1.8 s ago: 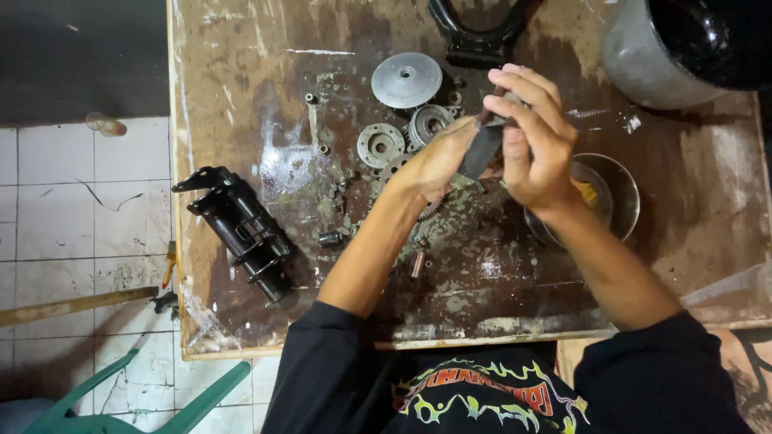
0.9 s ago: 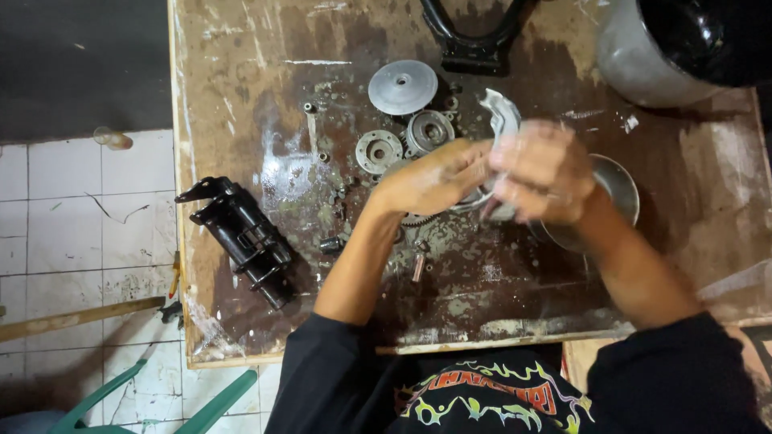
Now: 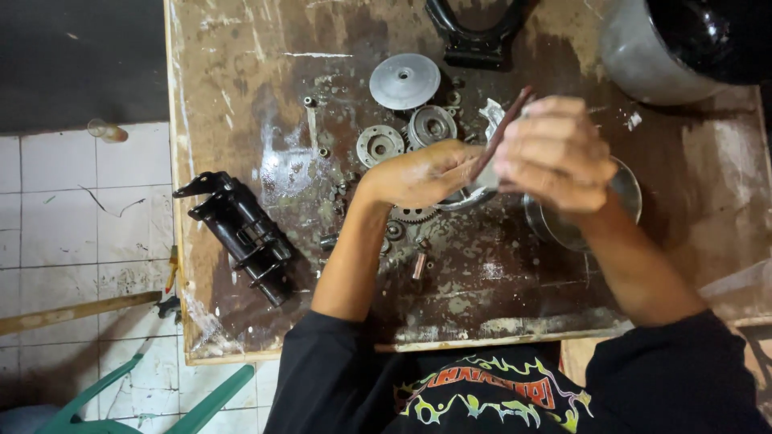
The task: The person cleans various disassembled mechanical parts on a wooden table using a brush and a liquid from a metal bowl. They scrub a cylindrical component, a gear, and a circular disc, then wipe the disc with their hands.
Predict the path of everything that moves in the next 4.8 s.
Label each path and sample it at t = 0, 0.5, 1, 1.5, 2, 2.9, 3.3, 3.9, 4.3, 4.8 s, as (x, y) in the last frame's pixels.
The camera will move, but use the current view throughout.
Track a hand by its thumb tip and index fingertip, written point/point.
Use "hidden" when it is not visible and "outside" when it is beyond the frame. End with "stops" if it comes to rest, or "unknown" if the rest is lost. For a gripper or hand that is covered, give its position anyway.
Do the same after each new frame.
curved metal brake shoe: (486, 169) (497, 142) (490, 140) (455, 113) (481, 117) (443, 111) (424, 103) (377, 132) (374, 142) (372, 148)
folded brown sandpaper: (502, 135) (475, 193) (455, 214) (468, 132) (452, 189) (575, 188) (573, 201) (571, 218) stops
yellow paintbrush with red tip: (575, 180) (575, 180) (575, 180) (575, 180) (575, 180) (575, 180) (599, 192) (637, 220) (633, 208) (655, 218)
left hand: (484, 177)/(506, 169) (481, 171)/(494, 183) (484, 148)/(470, 173) (458, 102)/(466, 140) (460, 124)/(461, 152) (441, 104)/(449, 112) (426, 108)/(423, 118) (391, 153)/(370, 138) (375, 155)/(366, 135) (362, 138)/(374, 142)
right hand: (489, 174)/(500, 164) (479, 209)/(493, 215) (467, 221)/(482, 233) (471, 144)/(486, 150) (474, 212)/(479, 208) (565, 169)/(570, 166) (570, 211)/(593, 183) (596, 207)/(598, 203) (598, 208)/(602, 200) (602, 210)/(612, 205)

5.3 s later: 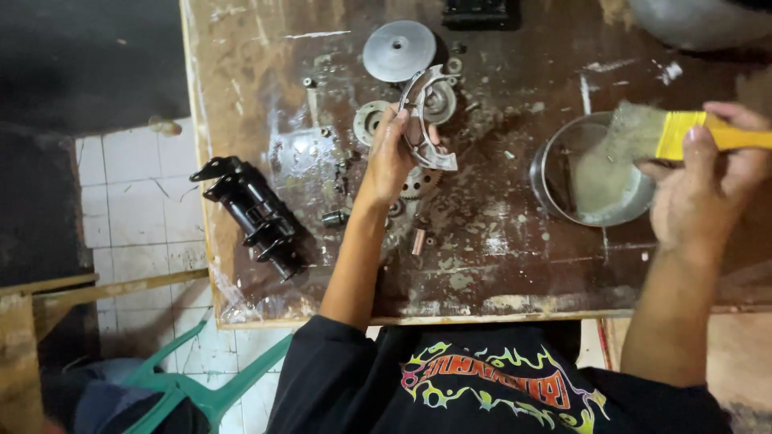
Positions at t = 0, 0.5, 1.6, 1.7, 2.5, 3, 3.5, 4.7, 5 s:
curved metal brake shoe: (414, 123) (455, 122) (401, 82) (405, 81) (392, 65) (391, 64) (412, 84) (381, 65) (393, 75)
yellow paintbrush with red tip: (700, 134) (589, 80) (578, 23) (530, 39) (442, 88) (442, 91) (461, 91) (445, 63) (494, 29)
left hand: (403, 112)/(425, 115) (439, 106)/(457, 109) (376, 80)/(411, 76) (379, 81)/(383, 58) (385, 80)/(367, 54) (363, 74)/(379, 67) (388, 65)/(422, 72) (367, 75)/(390, 87) (367, 80)/(393, 86)
right hand: (698, 129)/(724, 111) (515, 71)/(518, 72) outside/(493, 4) (469, 13)/(469, 9) (426, 90)/(433, 89) (416, 77)/(419, 73) (432, 73)/(433, 68) (425, 48)/(420, 54) (475, 1)/(463, 3)

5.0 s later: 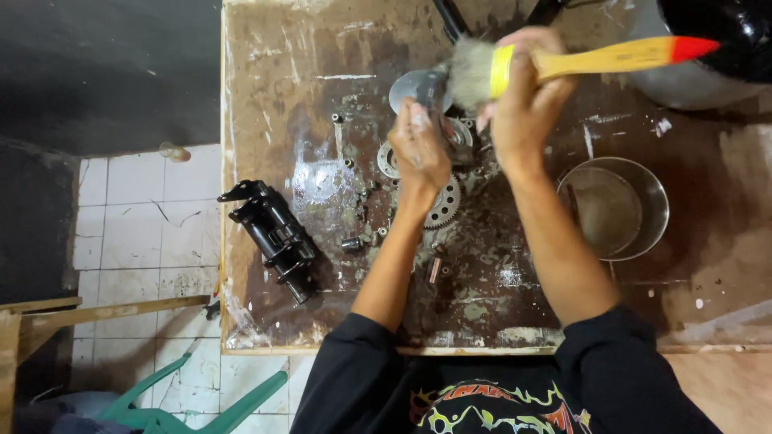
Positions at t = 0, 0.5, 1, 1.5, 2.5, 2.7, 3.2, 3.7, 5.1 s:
curved metal brake shoe: (434, 106) (431, 108) (418, 97) (414, 100) (439, 123) (440, 109) (425, 120) (466, 154) (449, 141)
yellow paintbrush with red tip: (567, 64) (546, 77) (519, 106) (525, 75) (527, 130) (520, 146) (603, 136) (552, 142) (528, 135)
left hand: (412, 108)/(431, 117) (431, 117)/(434, 98) (411, 110)/(427, 101) (414, 109)/(430, 103) (424, 97)/(439, 120) (418, 98)/(441, 104) (416, 96)/(443, 102) (460, 129)/(488, 158) (447, 114)/(459, 118)
right hand: (520, 48)/(508, 49) (492, 66)/(483, 67) (456, 98)/(455, 105) (456, 69)/(453, 73) (472, 99)/(477, 84) (460, 144)/(459, 136) (531, 119)/(534, 108) (508, 97)/(513, 81) (472, 139)/(474, 136)

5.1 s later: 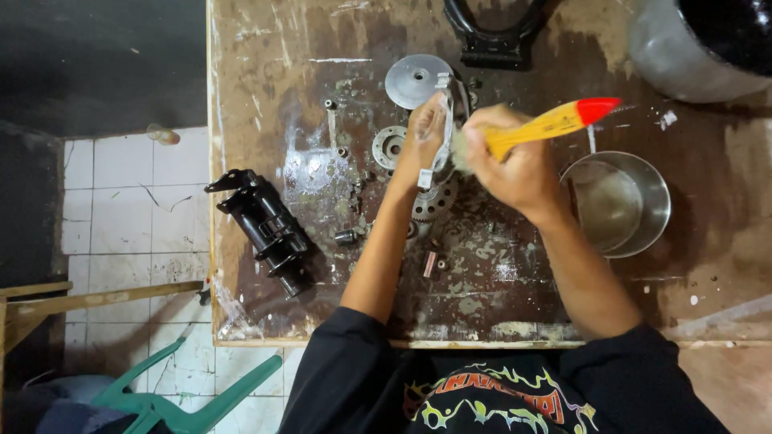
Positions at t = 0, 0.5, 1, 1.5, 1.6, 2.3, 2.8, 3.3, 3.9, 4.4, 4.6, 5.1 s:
curved metal brake shoe: (446, 133) (464, 145) (452, 137) (445, 140) (447, 143) (447, 126) (474, 150) (470, 160) (462, 154) (461, 141) (453, 147) (464, 152)
yellow paintbrush with red tip: (528, 131) (535, 140) (540, 120) (513, 139) (506, 150) (543, 150) (547, 142) (546, 157) (503, 187) (498, 181) (532, 151) (563, 133)
left hand: (444, 104)/(457, 108) (457, 116)/(479, 149) (459, 113)/(469, 110) (440, 105)/(467, 130) (444, 111)/(458, 85) (448, 106)/(462, 94) (470, 122)/(477, 105) (474, 121)/(493, 128) (455, 116)/(496, 121) (453, 120)/(470, 126) (442, 106)/(467, 130) (458, 117)/(477, 113)
right hand: (469, 135)/(472, 131) (488, 97)/(497, 91) (485, 126)/(486, 133) (464, 120)/(467, 120) (458, 148)/(461, 150) (490, 141)/(489, 142) (501, 100)/(507, 96) (499, 124)/(504, 122) (452, 180)/(458, 175) (455, 158)/(461, 153) (473, 167)/(473, 162) (520, 103)/(523, 90)

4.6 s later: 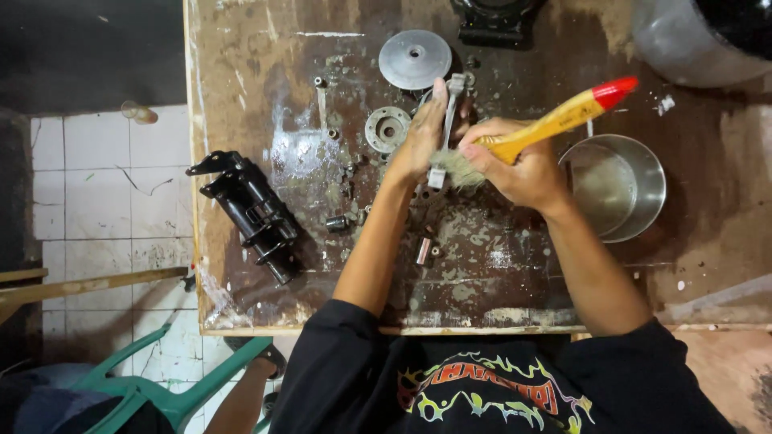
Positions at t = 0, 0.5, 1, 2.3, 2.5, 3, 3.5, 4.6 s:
curved metal brake shoe: (448, 130) (459, 135) (452, 120) (442, 126) (444, 123) (447, 119) (465, 144) (388, 97)
yellow paintbrush with red tip: (531, 134) (565, 115) (485, 157) (524, 134) (497, 151) (501, 155) (544, 142) (637, 163)
left hand: (436, 87)/(462, 112) (453, 98)/(474, 94) (420, 86)/(464, 84) (415, 103)/(444, 103) (422, 100)/(446, 109) (428, 107)/(451, 101) (442, 99)/(476, 148) (394, 94)/(392, 116)
right hand: (469, 152)/(470, 146) (520, 83)/(523, 68) (452, 146)/(455, 139) (476, 113)/(476, 111) (459, 121)/(462, 115) (464, 113)/(473, 108) (497, 94)/(508, 86) (599, 185)/(637, 192)

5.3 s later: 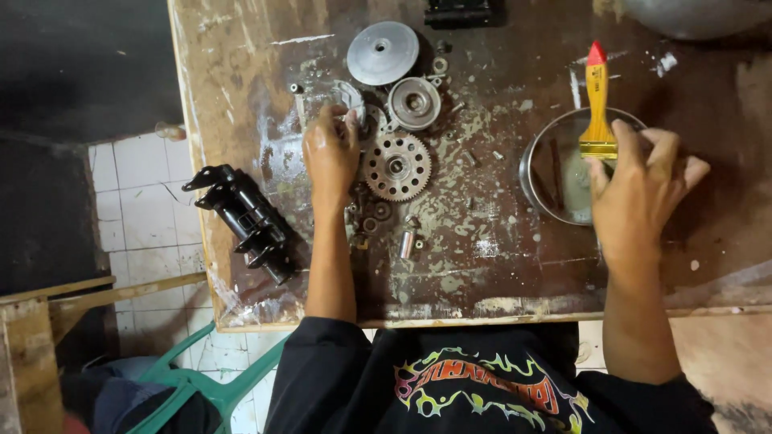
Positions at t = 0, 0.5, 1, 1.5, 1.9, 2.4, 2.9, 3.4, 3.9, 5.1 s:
curved metal brake shoe: (353, 106) hidden hidden hidden (339, 127) stops
yellow paintbrush with red tip: (597, 121) (576, 128) (580, 142) (610, 167) (644, 173) (439, 150) (425, 169) (427, 171) (438, 161) (412, 152)
silver finned pulley disc: (382, 52) (382, 52) (380, 53) (378, 106) (390, 126) (405, 138) (393, 148) (397, 151) (398, 152) (394, 159)
left hand: (353, 116)/(345, 116) (375, 64)/(341, 53) (413, 67)/(353, 14) (309, 97)/(399, 52) (322, 117)/(405, 85) (348, 127)/(408, 104) (341, 135)/(390, 96) (346, 135)/(391, 97) (348, 138)/(398, 105) (350, 147)/(396, 136)
right hand: (591, 168)/(618, 139) (563, 176)/(584, 168) (566, 174)/(612, 135) (606, 180)/(604, 166) (634, 179)/(666, 171) (412, 136)/(419, 123) (401, 148)/(404, 137) (403, 157)/(401, 142) (397, 157)/(402, 139) (359, 152)/(358, 138)

